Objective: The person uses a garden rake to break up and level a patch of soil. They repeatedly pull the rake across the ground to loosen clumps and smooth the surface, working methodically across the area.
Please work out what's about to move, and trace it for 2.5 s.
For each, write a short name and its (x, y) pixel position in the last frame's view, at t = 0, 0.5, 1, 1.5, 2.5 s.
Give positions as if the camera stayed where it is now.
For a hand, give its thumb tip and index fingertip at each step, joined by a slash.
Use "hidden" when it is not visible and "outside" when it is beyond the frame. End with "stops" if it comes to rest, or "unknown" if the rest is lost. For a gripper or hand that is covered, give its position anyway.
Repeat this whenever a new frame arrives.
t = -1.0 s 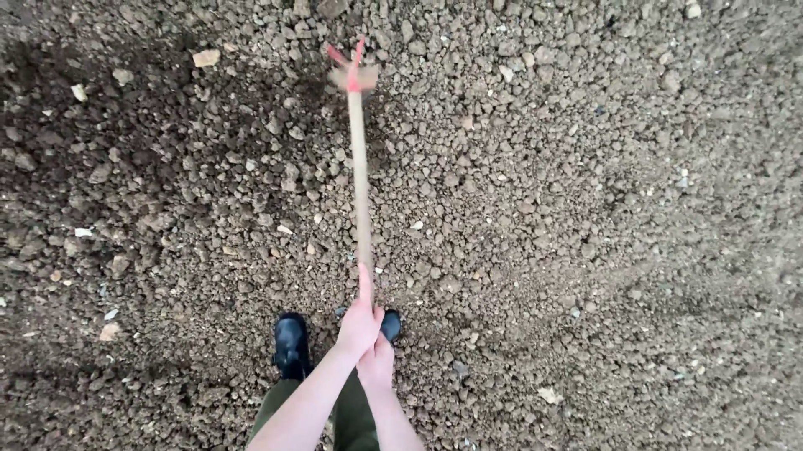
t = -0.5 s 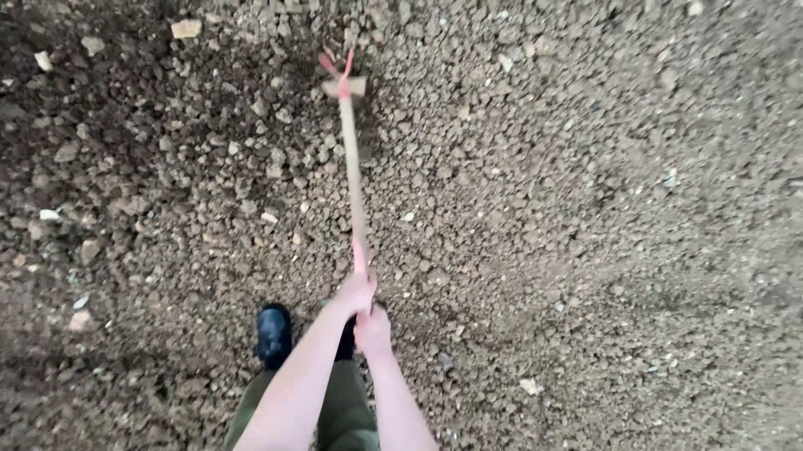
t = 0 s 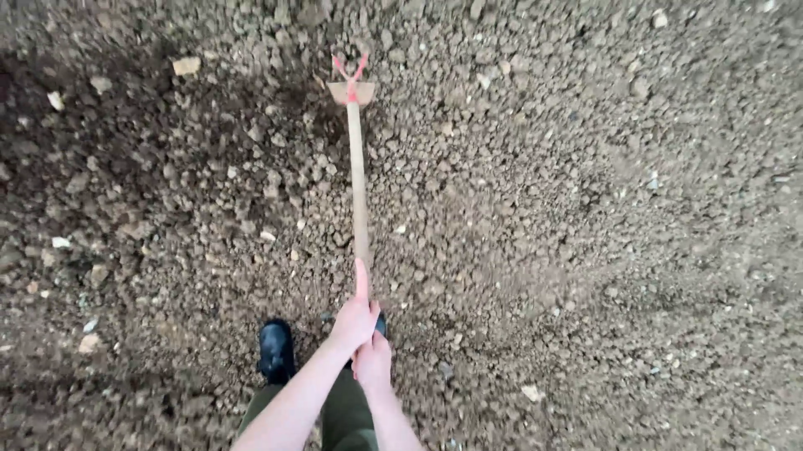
wooden-handled garden hoe rake with red prongs: (359, 210) (365, 235) (374, 216) (368, 234) (378, 224)
left hand: (376, 302)/(354, 260) (379, 313)/(363, 268) (390, 298)/(376, 254) (376, 308)/(360, 264) (393, 290)/(372, 247)
right hand: (365, 330)/(355, 345) (371, 330)/(362, 354) (370, 321)/(363, 331) (363, 330)/(355, 341) (385, 305)/(376, 329)

